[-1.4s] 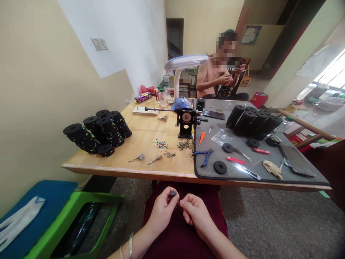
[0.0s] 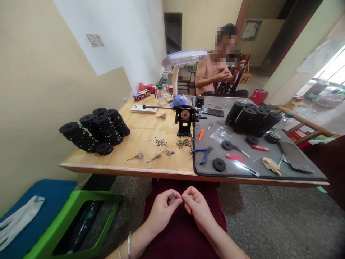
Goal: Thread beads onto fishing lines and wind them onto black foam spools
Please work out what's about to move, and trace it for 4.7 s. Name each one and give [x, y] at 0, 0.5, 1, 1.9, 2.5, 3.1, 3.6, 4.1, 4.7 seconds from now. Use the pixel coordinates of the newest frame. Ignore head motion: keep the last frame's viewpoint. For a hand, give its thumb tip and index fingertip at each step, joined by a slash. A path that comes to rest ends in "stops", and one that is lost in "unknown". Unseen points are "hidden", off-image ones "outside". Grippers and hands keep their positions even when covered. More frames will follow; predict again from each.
grey bead threader with white stem: [171, 197] [168, 191] [164, 194] [168, 191] [147, 144] [150, 148] stops
orange bead threader: [157, 157] [157, 157] [157, 157] [157, 157] [157, 157] [162, 156] [177, 191] [176, 192] [173, 189]
left hand: [182, 199]/[180, 204] [175, 190]/[176, 191] [176, 196]/[176, 194] [175, 190]/[175, 196] [145, 147]/[151, 143] [161, 160]/[164, 155] [182, 194]/[179, 195] [183, 195]/[178, 198] [180, 190]/[177, 193]
right hand: [183, 192]/[186, 198] [184, 204]/[186, 206] [183, 196]/[185, 201] [174, 193]/[174, 190] [182, 185]/[187, 191] [187, 183]/[189, 190] [181, 187]/[184, 194] [179, 189]/[182, 195] [182, 188]/[185, 195]

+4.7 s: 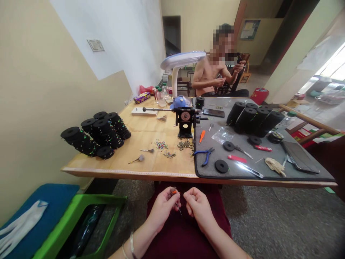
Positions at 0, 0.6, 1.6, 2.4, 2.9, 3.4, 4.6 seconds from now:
grey bead threader with white stem: [150, 150] [150, 150] [150, 150] [150, 150] [150, 150] [150, 150] [149, 143]
orange bead threader: [175, 193] [174, 193] [173, 197] [157, 180] [169, 189] [170, 188] [168, 155]
left hand: [182, 194]/[178, 197] [181, 195]/[179, 198] [185, 198]/[184, 203] [164, 181]/[165, 181] [180, 195]/[180, 192] [179, 190]/[177, 197] [146, 143]/[150, 145]
right hand: [183, 191]/[187, 198] [182, 192]/[186, 200] [184, 191]/[187, 196] [186, 201]/[189, 204] [182, 196]/[186, 203] [178, 192]/[178, 190] [186, 186]/[187, 192]

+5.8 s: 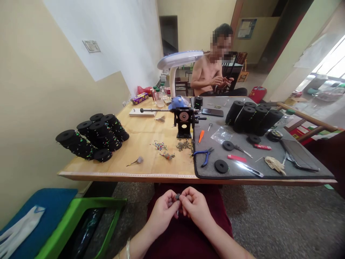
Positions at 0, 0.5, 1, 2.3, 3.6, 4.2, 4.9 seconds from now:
grey bead threader with white stem: [178, 198] [172, 196] [171, 195] [178, 199] [176, 198] stops
right hand: [178, 194]/[183, 200] [181, 194]/[185, 202] [179, 199]/[183, 205] [183, 195]/[185, 199] [187, 192]/[188, 195] stops

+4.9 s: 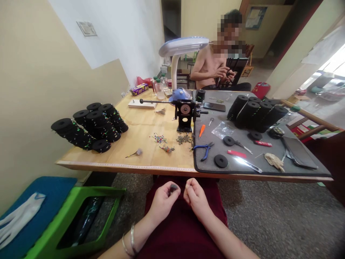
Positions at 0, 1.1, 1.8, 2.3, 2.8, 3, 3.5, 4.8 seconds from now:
grey bead threader with white stem: [173, 189] [157, 177] [168, 182] [166, 182] [171, 187] [172, 188] [175, 189] [170, 184]
left hand: [180, 189]/[180, 193] [164, 177]/[166, 177] [179, 182]/[178, 186] [178, 182]/[176, 187] [176, 189]/[177, 186] [178, 190]/[174, 191] [179, 191]/[177, 194] [174, 184]/[173, 190]
right hand: [185, 184]/[188, 188] [185, 188]/[189, 192] [181, 187]/[183, 195] [179, 182]/[176, 180] [181, 186]/[185, 190] [182, 184]/[185, 190] [179, 185]/[182, 191] [179, 187]/[183, 194]

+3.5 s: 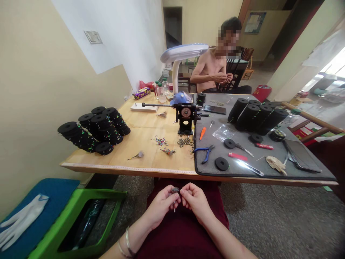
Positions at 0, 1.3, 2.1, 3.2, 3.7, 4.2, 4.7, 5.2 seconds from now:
left hand: [180, 194]/[178, 197] [175, 187]/[174, 192] [172, 190]/[175, 193] [177, 193]/[179, 197] [181, 194]/[182, 198] [181, 194]/[179, 198] [180, 192]/[179, 195] [175, 185]/[178, 183]
right hand: [180, 188]/[183, 194] [180, 190]/[184, 197] [178, 192]/[183, 199] [180, 189]/[183, 194] [184, 187]/[186, 190] [184, 187]/[187, 191] [181, 190]/[181, 193] [178, 197]/[182, 200]

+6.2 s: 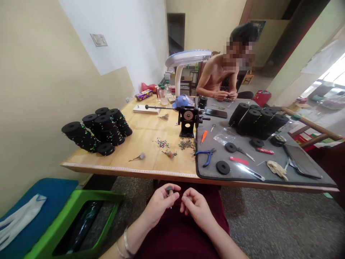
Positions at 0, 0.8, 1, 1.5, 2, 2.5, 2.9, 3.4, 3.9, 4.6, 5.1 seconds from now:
grey bead threader with white stem: [169, 190] [171, 187] [171, 187] [180, 162] stops
tiny dark metal swivel: hidden hidden hidden hidden hidden [185, 164] [180, 192] stops
left hand: [179, 193]/[179, 191] [180, 188]/[179, 194] [179, 187]/[178, 193] [179, 160]/[179, 157] [182, 148]/[183, 151] [184, 165]/[185, 164] [179, 190]/[178, 189] stops
right hand: [181, 196]/[184, 201] [179, 189]/[178, 188] [178, 193]/[183, 196] [193, 185]/[196, 191] [196, 186]/[198, 191] [195, 188]/[196, 193] [184, 196]/[187, 200] [177, 200]/[181, 205] stops

